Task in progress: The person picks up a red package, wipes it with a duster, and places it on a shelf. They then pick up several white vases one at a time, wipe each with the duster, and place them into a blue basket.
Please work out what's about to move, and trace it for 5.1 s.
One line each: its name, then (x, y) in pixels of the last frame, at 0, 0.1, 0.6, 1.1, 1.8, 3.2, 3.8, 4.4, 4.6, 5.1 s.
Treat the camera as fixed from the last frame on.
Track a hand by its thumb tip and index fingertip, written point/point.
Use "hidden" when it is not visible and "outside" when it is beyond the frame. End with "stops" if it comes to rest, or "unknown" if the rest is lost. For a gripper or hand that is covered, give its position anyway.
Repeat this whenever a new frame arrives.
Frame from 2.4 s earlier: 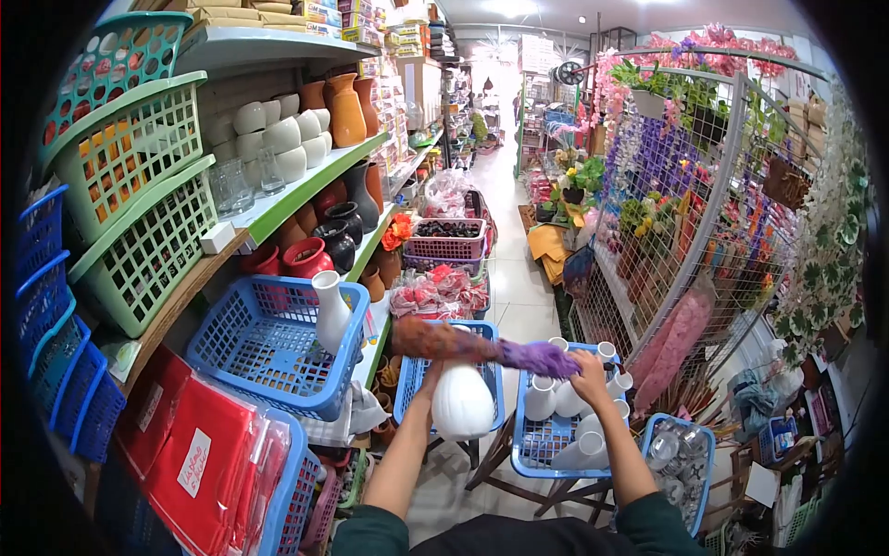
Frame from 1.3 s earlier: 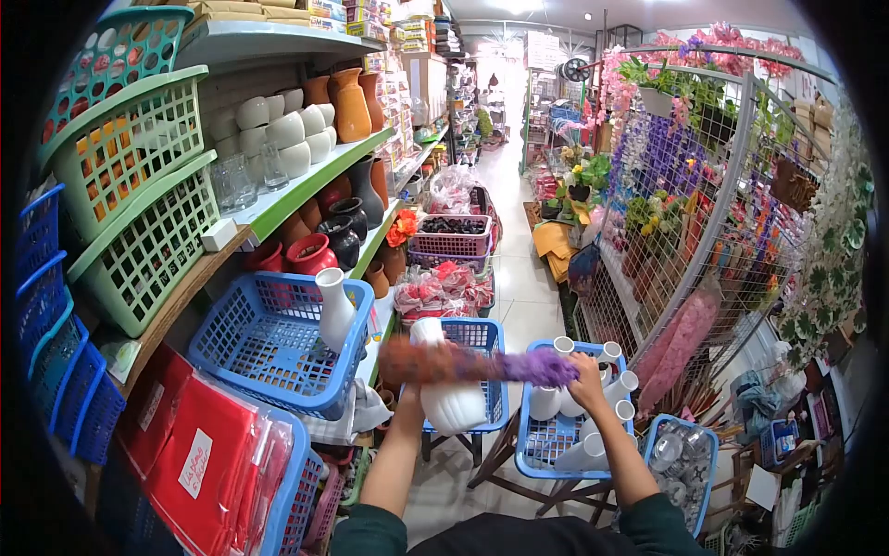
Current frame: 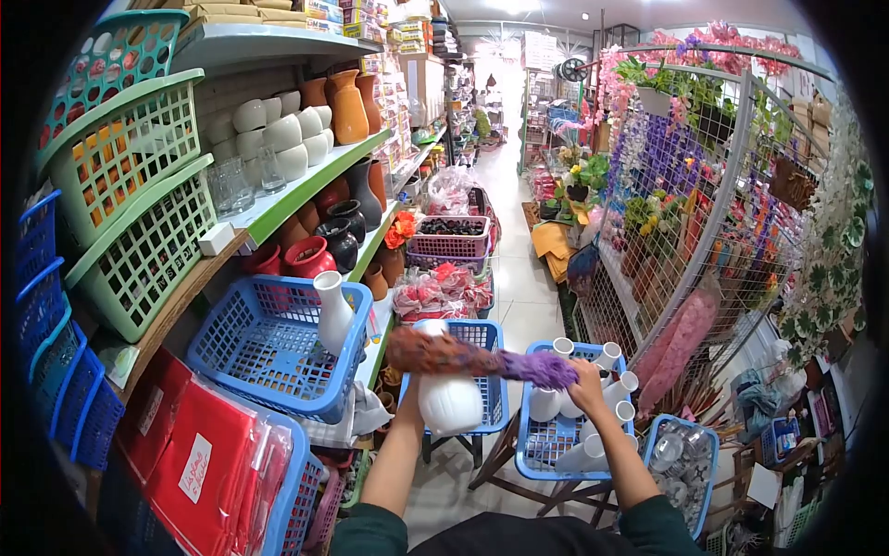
brown and purple feather duster: (486, 361) (482, 340) (488, 398) (484, 364) (459, 345) hidden hidden (457, 366) stops
white ceramic vase: (447, 389) (465, 386) (437, 360) (455, 383) (439, 387) (444, 374) (342, 291) (317, 332) (317, 339) (316, 340)
left hand: (425, 346)/(447, 343) (437, 341)/(461, 337) (414, 335)/(433, 328) (419, 338)/(447, 336) (407, 347)/(432, 345) (444, 349)/(438, 335) (336, 314)/(301, 283) (312, 326)/(289, 320) stops
right hand: (564, 379)/(560, 368) (559, 372)/(555, 356) (569, 385)/(569, 373) (569, 383)/(565, 368) (478, 387)/(481, 379) (433, 384)/(446, 343) (323, 329)/(334, 272) (313, 335)/(304, 310) (314, 341)/(303, 317) (326, 297)/(341, 260)

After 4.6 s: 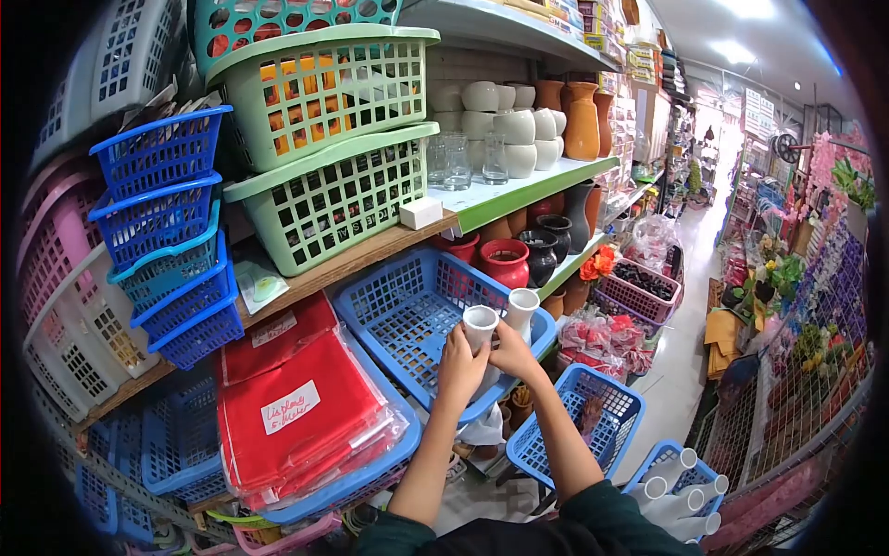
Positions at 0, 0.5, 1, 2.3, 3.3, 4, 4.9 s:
white ceramic vase: (479, 345) (478, 346) (470, 311) (472, 296) (473, 306) stops
white ceramic vase: (520, 314) (520, 314) (509, 331) stops
left hand: (486, 342)/(460, 322) (489, 342)/(461, 321) (483, 303)/(460, 287) (496, 314)/(479, 302) (591, 476)/(598, 471) (672, 540)/(680, 532) (686, 544)/(709, 528)
right hand: (478, 350)/(479, 322) (511, 315)/(542, 285) (505, 323)/(522, 296) (505, 326)/(534, 291) (584, 489)/(617, 469) (686, 553)/(709, 543) (686, 551)/(710, 535)

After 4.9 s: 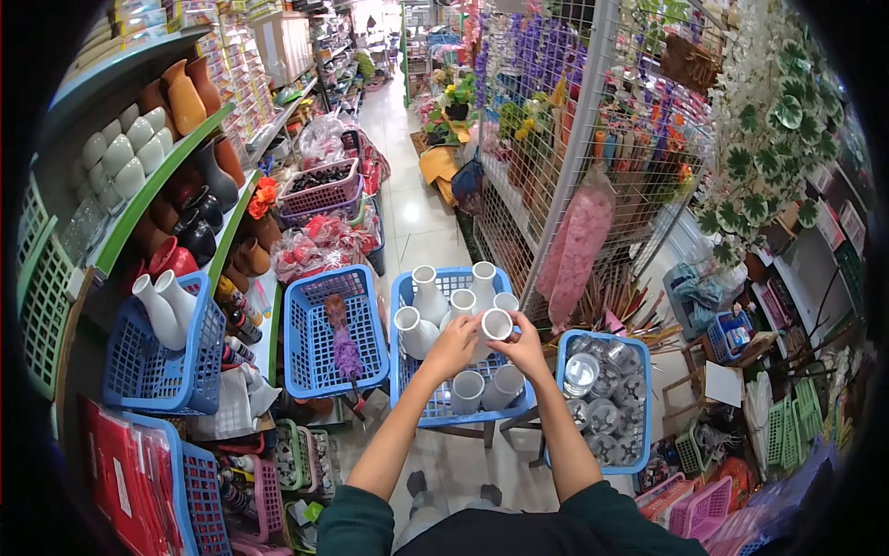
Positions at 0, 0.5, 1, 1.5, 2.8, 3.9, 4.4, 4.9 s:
brown and purple feather duster: (343, 342) (343, 342) (339, 335) (345, 331) (324, 293) (307, 295) (333, 358) (335, 327)
white ceramic vase: (485, 338) (368, 349) (304, 393) (309, 403) (316, 350) (298, 349) (253, 332) (280, 355)
left hand: (476, 341)/(482, 313) (385, 354)/(345, 315) (291, 373)/(279, 365) (284, 373)/(289, 369) (276, 303)/(297, 294) (251, 306)/(270, 292) (206, 308)/(233, 298) (230, 303)/(255, 303)
right hand: (486, 346)/(498, 316) (357, 338)/(371, 313) (341, 369)/(350, 354) (353, 364)/(358, 347) (403, 310)/(389, 290) (382, 319)/(369, 296) (405, 342)/(388, 322) (411, 343)/(397, 320)

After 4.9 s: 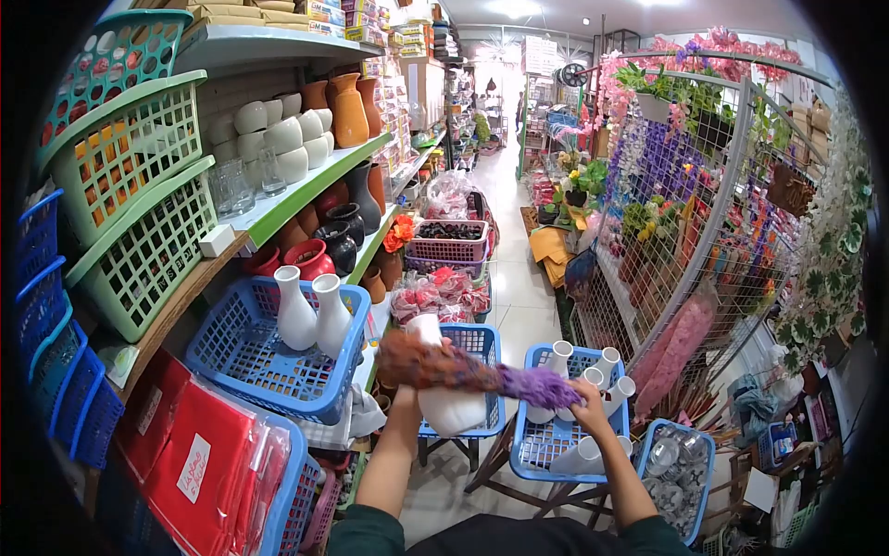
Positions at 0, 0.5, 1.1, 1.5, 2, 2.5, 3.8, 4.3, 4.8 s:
brown and purple feather duster: (483, 377) (481, 346) (468, 340) (467, 388) (470, 409) (455, 373) (463, 383) (466, 402) (466, 402)
white ceramic vase: (447, 391) (471, 395) (474, 389) (439, 380) (418, 367) (442, 398) (430, 427) (429, 410) (405, 363)
left hand: (410, 330)/(442, 338) (449, 337)/(471, 337) (430, 339)/(454, 331) (404, 337)/(431, 325) (392, 332)/(425, 323) (418, 336)/(450, 335) (410, 388)/(422, 384) (412, 368)/(423, 366) (394, 334)/(393, 316)
right hand: (568, 403)/(562, 382) (562, 390)/(563, 370) (554, 389)/(550, 365) (561, 410)/(556, 390) (565, 413)/(557, 393) (544, 409)/(541, 388) (470, 422)/(476, 408) (451, 377)/(449, 370) (399, 365)/(411, 328)

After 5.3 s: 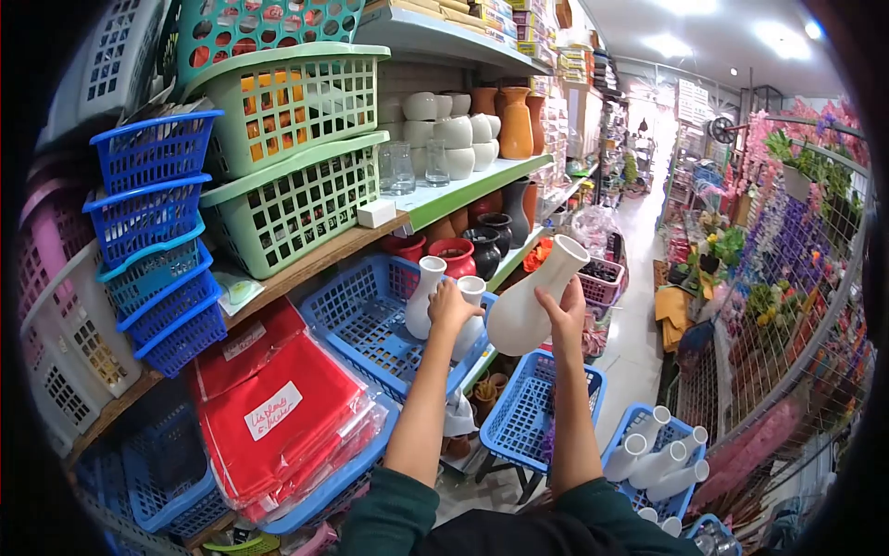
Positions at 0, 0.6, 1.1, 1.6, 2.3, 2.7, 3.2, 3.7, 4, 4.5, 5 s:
white ceramic vase: (467, 317) (458, 314) (450, 309) (434, 290) (420, 295) (410, 293) stops
white ceramic vase: (532, 303) (504, 292) (491, 294) (467, 295) (450, 312) (439, 312) (442, 313) (449, 300) (452, 311) stops
left hand: (481, 314)/(451, 280) (472, 302)/(451, 289) (463, 295)/(441, 284) (447, 289)/(425, 278) (429, 284)/(406, 275) (416, 280)/(390, 275) (417, 284)/(402, 284) (466, 310)/(461, 299) (518, 367)/(523, 358) (616, 450)/(621, 443) (629, 452)/(630, 433)
right hand: (538, 289)/(553, 266) (523, 270)/(529, 255) (511, 267)/(513, 253) (488, 269)/(491, 252) (448, 304)/(450, 280) (438, 307)/(436, 279) (442, 305)/(445, 275) (469, 311)/(483, 283) (520, 362)/(525, 342) (622, 456)/(637, 443) (631, 450)/(649, 442)

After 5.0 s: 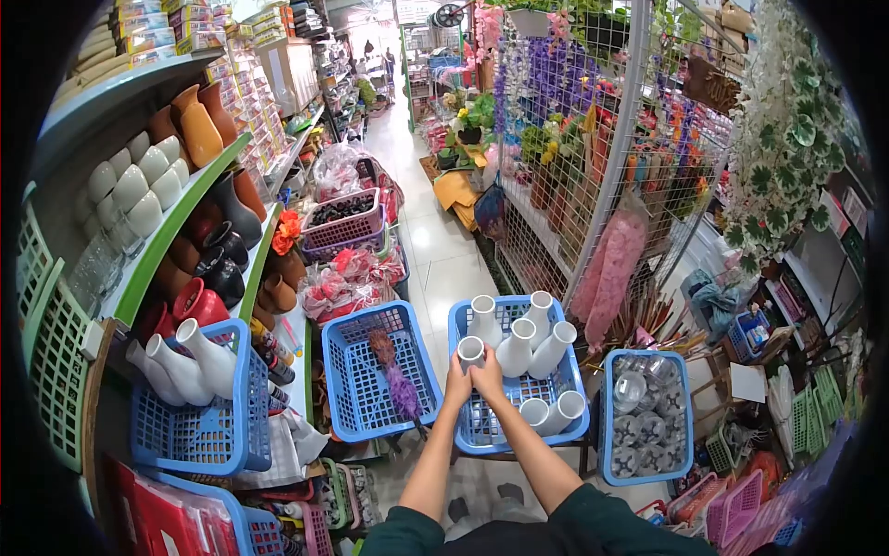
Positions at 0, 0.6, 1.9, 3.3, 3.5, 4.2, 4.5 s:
brown and purple feather duster: (394, 377) (394, 377) (362, 327) (330, 371) (345, 390) (347, 387) (365, 411)
white ceramic vase: (471, 357) (439, 378) (359, 439) (358, 434) (355, 434) (365, 427) (348, 428)
left hand: (472, 363)/(460, 346) (447, 375)/(421, 354) (324, 415)/(337, 402) (295, 400)/(316, 377) (291, 404)/(309, 377) (322, 383)/(346, 368) (332, 394)/(345, 372)
right hand: (471, 363)/(485, 343) (428, 352)/(441, 328) (426, 395)/(429, 377) (447, 393)/(435, 374) (455, 403)/(443, 385) (458, 408)/(448, 390) (468, 416)/(453, 400)

